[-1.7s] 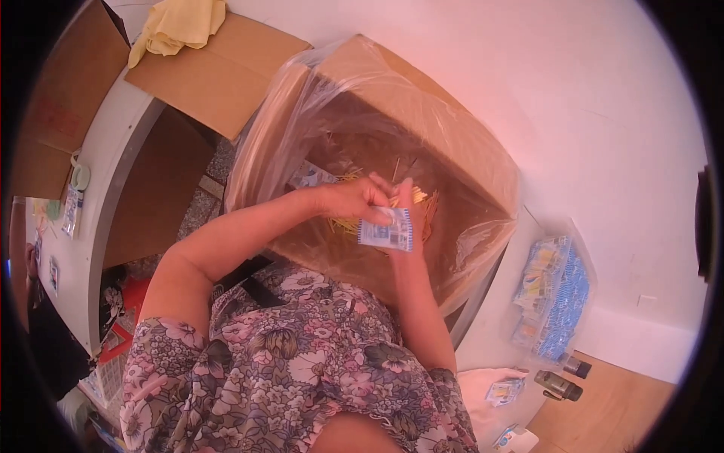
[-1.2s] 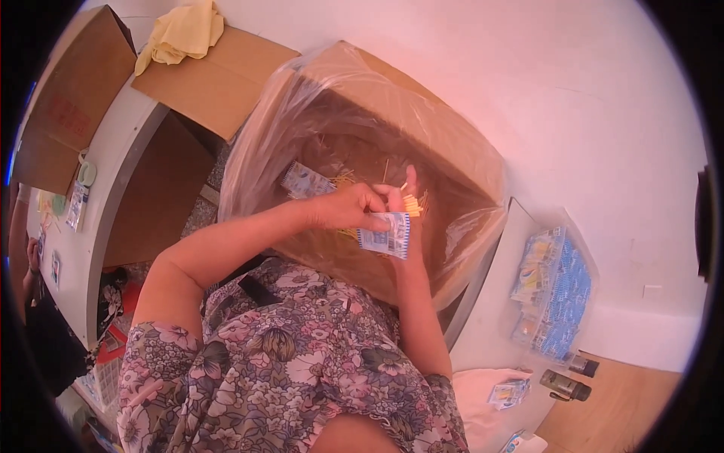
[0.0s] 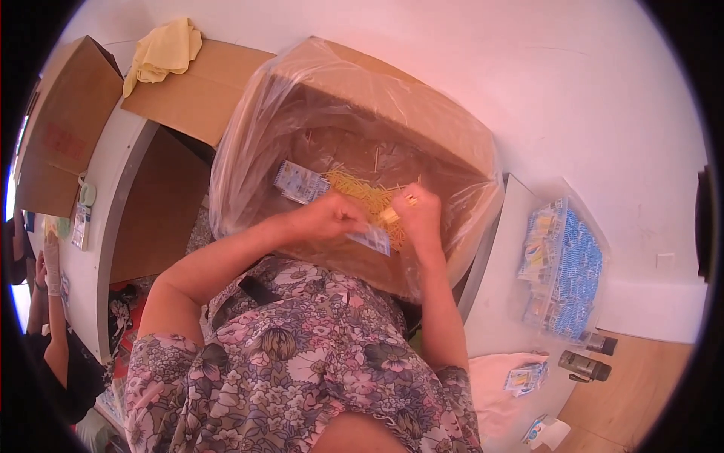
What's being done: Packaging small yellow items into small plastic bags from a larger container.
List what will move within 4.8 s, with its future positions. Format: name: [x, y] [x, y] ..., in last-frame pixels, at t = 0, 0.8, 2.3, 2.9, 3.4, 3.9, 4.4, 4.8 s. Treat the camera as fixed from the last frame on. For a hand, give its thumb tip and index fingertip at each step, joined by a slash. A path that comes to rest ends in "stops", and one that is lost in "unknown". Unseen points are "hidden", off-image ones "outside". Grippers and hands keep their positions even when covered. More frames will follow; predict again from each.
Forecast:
small blue printed plastic bag: [371, 238] [383, 211] [530, 383] [523, 378] stops
small blue printed plastic bag: hidden hidden hidden [311, 189] [350, 165] [358, 167] stops
bunch of yellow sticks: [395, 212] [414, 213] hidden hidden hidden hidden hidden hidden
left hand: [363, 228]/[366, 226] [372, 211]/[377, 205] [307, 176]/[315, 169] [315, 169]/[314, 167] [348, 163]/[346, 169] stops
right hand: [395, 196]/[399, 198] [413, 184]/[421, 199] [533, 383]/[546, 385] [541, 321]/[549, 315] [382, 217]/[383, 216] [385, 223]/[384, 217] [389, 213]/[389, 211] [398, 218]/[409, 218]

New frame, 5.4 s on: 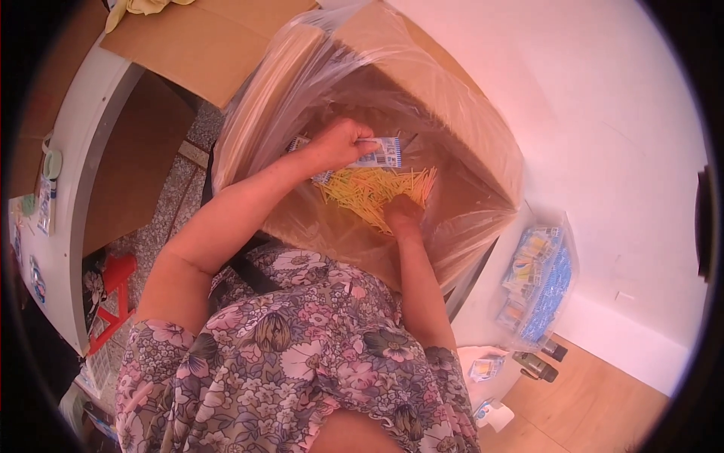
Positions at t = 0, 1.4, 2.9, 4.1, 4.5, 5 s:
small blue printed plastic bag: [378, 153] [376, 143] [412, 198] [359, 140] [338, 138] [348, 150]
bunch of yellow sticks: hidden [423, 166] hidden hidden [397, 160] [414, 151]
left hand: [374, 148]/[368, 149] [371, 139]/[364, 145] [410, 201]/[408, 192] [359, 137]/[360, 141] [336, 131]/[338, 134] [348, 141]/[351, 145]
right hand: [391, 204]/[397, 204] [414, 165]/[410, 161] unknown

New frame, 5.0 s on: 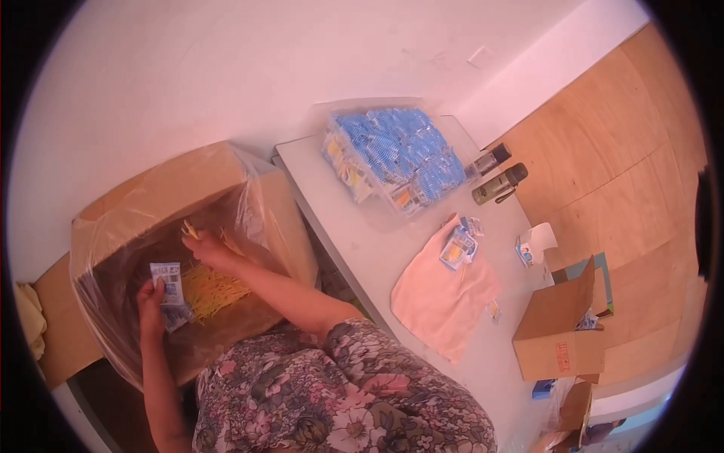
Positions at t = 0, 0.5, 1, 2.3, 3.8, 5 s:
small blue printed plastic bag: [167, 283] [176, 286] [236, 285] [237, 304] [208, 282] [457, 252]
bunch of yellow sticks: [190, 231] [214, 225] [220, 249] hidden hidden hidden
left hand: [161, 281]/[166, 279] [173, 285]/[177, 282] [221, 290]/[227, 287] [223, 306]/[225, 306] [203, 279]/[207, 279] [165, 305]/[168, 301]
right hand: [184, 238]/[189, 245] [202, 235]/[206, 246] [200, 265]/[196, 253] [233, 262]/[235, 262] [208, 284]/[195, 272] [407, 211]/[407, 198]

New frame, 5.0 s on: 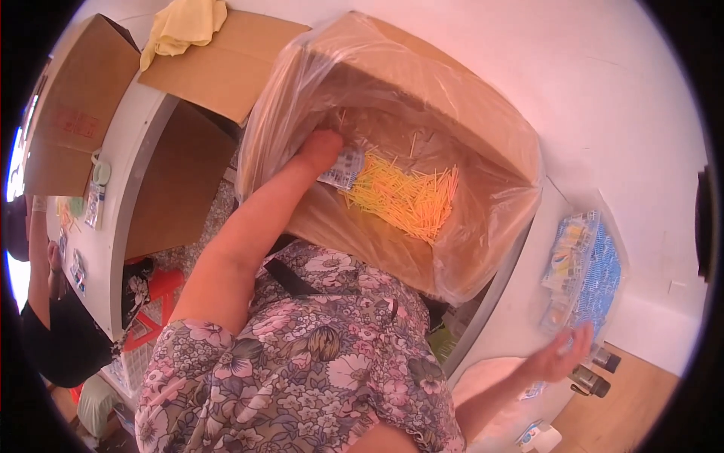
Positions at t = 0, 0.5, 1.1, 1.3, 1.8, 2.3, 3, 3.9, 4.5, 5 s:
small blue printed plastic bag: [343, 166] [354, 167] [363, 159] [376, 151] [381, 147] [400, 199] [398, 200] [393, 214] [411, 221] [415, 225]
bunch of yellow sticks: hidden hidden [424, 204] [438, 183] [443, 150] [430, 153] [417, 166] [417, 170] [438, 180] [436, 192]
left hand: [330, 148]/[334, 149] [339, 149]/[343, 150] [345, 151]/[352, 149] [360, 146]/[360, 148] [369, 140]/[368, 145] [394, 188]/[397, 192] [395, 188]/[395, 188] [390, 202]/[392, 205] [411, 209]/[413, 212] [414, 212]/[416, 210]
right hand: [569, 331]/[579, 325] [417, 217]/[415, 216] [427, 216]/[430, 217] [432, 181]/[427, 189] [433, 134]/[431, 143] [422, 145]/[415, 156] [407, 166]/[403, 166] [435, 145]/[419, 156] [424, 169]/[435, 149] [430, 178]/[437, 187]

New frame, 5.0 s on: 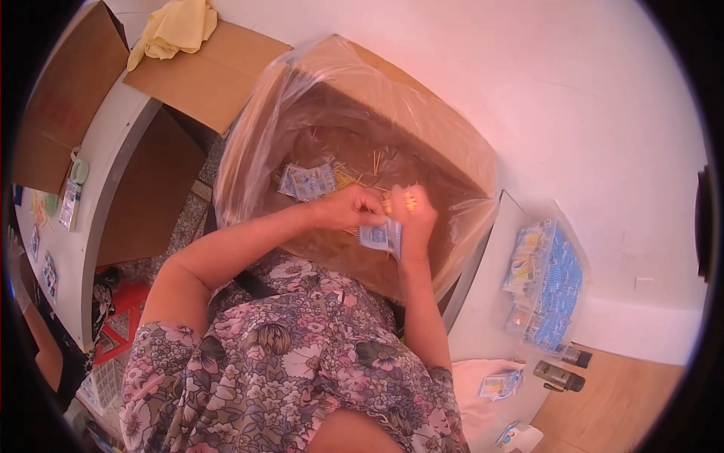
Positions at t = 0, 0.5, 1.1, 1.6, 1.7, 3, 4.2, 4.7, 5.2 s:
small blue printed plastic bag: [380, 236] [378, 216] [377, 217] [382, 218] [383, 220] [508, 377] [497, 384] stops
small blue printed plastic bag: hidden hidden hidden hidden hidden hidden [374, 202] [361, 176] [362, 182]
bunch of yellow sticks: [400, 204] [405, 249] [397, 244] [416, 232] [408, 223] hidden hidden hidden hidden
left hand: [380, 223]/[382, 221] [374, 206]/[375, 208] [376, 210]/[379, 213] [372, 216]/[375, 213] [372, 217]/[376, 215] [350, 190]/[352, 185] [371, 198]/[372, 193] [354, 170]/[352, 170] [357, 176]/[355, 174]
right hand: [395, 191]/[401, 199] [398, 233]/[405, 241] [392, 229]/[395, 234] [420, 208]/[420, 217] [414, 199]/[414, 209] [503, 386]/[510, 383] [389, 218]/[395, 206] [381, 230]/[382, 230] [389, 231]/[389, 227]

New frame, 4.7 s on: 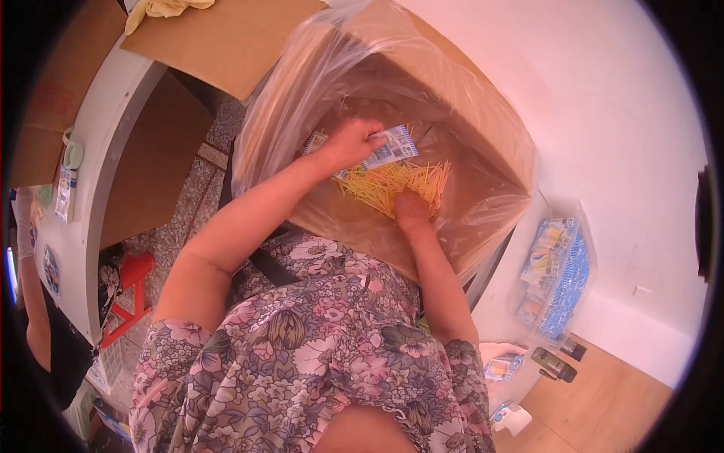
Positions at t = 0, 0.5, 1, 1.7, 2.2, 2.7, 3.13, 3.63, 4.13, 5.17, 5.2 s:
small blue printed plastic bag: [390, 146] [390, 153] [388, 151] [389, 172] [389, 198] [391, 204] [385, 197] [401, 175] [401, 183] [513, 363] [511, 364]
bunch of yellow sticks: hidden [420, 192] [441, 156] [439, 159] [412, 165] [415, 170] [420, 172] [423, 218] [428, 177] hidden hidden
left hand: [383, 139]/[380, 138] [385, 146]/[382, 143] [382, 146]/[378, 144] [385, 159]/[385, 160] [388, 191]/[392, 186] [391, 197]/[393, 195] [390, 190]/[389, 187] [391, 173]/[393, 168] [392, 181]/[396, 177] [389, 134]/[386, 122] [396, 136]/[393, 122]
right hand: [401, 200]/[401, 200] [410, 203]/[410, 198] [441, 143]/[438, 147] [454, 134]/[449, 141] [419, 149]/[401, 150] [398, 164]/[398, 153] [410, 158]/[412, 168] [424, 195]/[426, 206] [429, 159]/[432, 168] [505, 364]/[516, 363] [504, 367]/[518, 366]

